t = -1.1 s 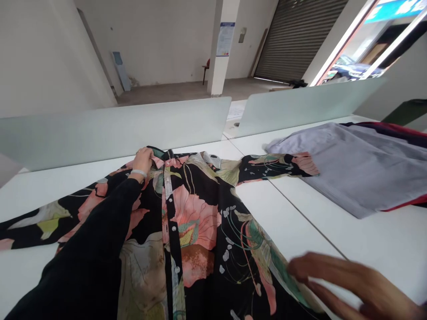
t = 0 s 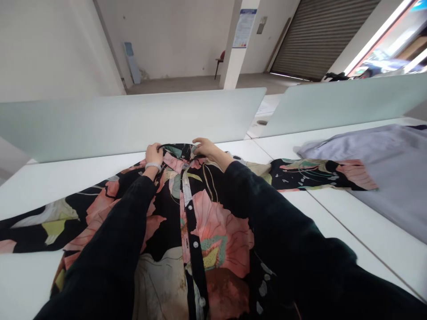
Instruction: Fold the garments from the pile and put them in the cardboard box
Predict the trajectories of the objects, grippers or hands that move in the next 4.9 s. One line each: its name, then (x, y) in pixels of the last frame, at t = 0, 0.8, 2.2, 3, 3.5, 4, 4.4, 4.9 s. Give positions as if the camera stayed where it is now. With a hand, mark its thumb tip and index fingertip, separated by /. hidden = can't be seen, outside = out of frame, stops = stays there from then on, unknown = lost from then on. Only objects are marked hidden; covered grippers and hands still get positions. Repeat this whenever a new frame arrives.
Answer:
black floral shirt: (191, 236) (192, 236) (188, 239) (183, 238) (194, 256) (198, 255) stops
left hand: (160, 149)/(162, 147) (158, 148)/(160, 140) (173, 158)/(175, 159) (186, 170)/(184, 158) (187, 173)/(184, 163) (187, 174)/(185, 161) (198, 173)/(196, 165) (200, 175)/(195, 165)
right hand: (195, 153)/(190, 148) (194, 162)/(196, 159) (175, 153)/(173, 155) outside outside outside outside outside

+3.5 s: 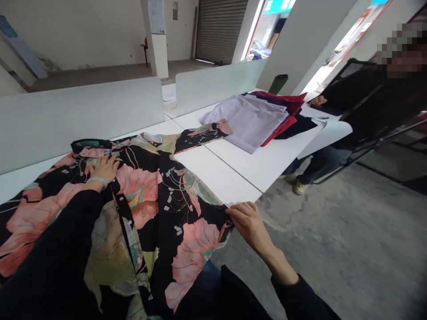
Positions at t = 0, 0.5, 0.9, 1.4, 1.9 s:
left hand: (118, 161)/(116, 155) (117, 162)/(115, 153) (128, 159)/(127, 154) (130, 160)/(127, 154) (128, 158)/(125, 150)
right hand: (230, 213)/(225, 213) (241, 214)/(232, 209) (238, 221)/(228, 219) (233, 227)/(224, 226) (240, 247)/(234, 245)

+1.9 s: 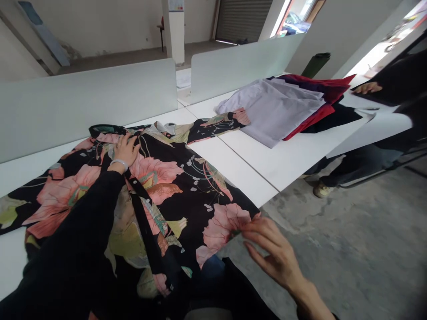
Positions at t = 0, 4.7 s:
black floral shirt: (140, 191) (150, 201)
right hand: (246, 243)/(240, 240) (172, 141)/(174, 141)

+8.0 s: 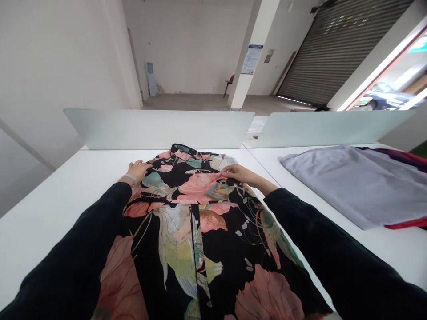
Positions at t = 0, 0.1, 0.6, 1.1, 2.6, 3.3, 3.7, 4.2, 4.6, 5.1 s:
black floral shirt: (197, 222) (196, 221) (193, 216) (191, 219) (191, 216) (192, 219) (193, 219) (193, 219) (193, 222) (195, 224)
left hand: (146, 171)/(152, 167) (143, 171)/(149, 169) (141, 158)/(141, 162) (147, 161)/(145, 163) (154, 154)/(152, 155) (146, 156)/(141, 154) (126, 248)/(129, 233) outside outside outside
right hand: (220, 175)/(222, 179) (221, 182)/(226, 185) (220, 156)/(220, 155) (225, 163)/(222, 157) (224, 154)/(224, 154) (231, 158)/(230, 153) (293, 309)/(284, 316) outside outside outside

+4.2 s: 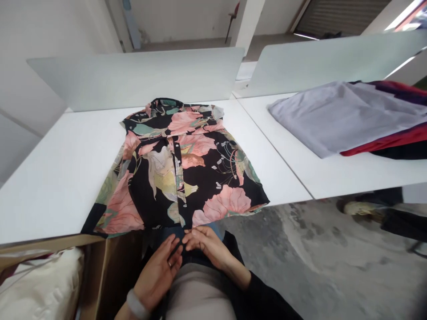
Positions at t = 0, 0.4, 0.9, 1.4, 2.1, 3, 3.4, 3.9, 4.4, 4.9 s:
left hand: (171, 242)/(172, 234) (179, 229)/(176, 233) (183, 247)/(189, 242) (105, 235)/(107, 221) (90, 227)/(94, 213) (90, 231)/(93, 213) (83, 236)/(92, 218) unknown
right hand: (190, 230)/(184, 236) (191, 230)/(190, 239) (187, 226)/(183, 233) (190, 229)/(187, 240) (186, 229)/(183, 242) (188, 224)/(187, 247) (192, 227)/(189, 246) (186, 232)/(184, 238) (248, 208)/(238, 217) (267, 200)/(266, 194)

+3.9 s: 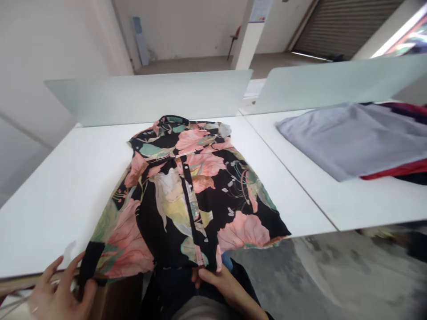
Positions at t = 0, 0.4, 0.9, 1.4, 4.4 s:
right hand: (198, 270)/(194, 275) (267, 244)/(256, 252) (288, 234)/(286, 225) (302, 249)/(295, 245) unknown

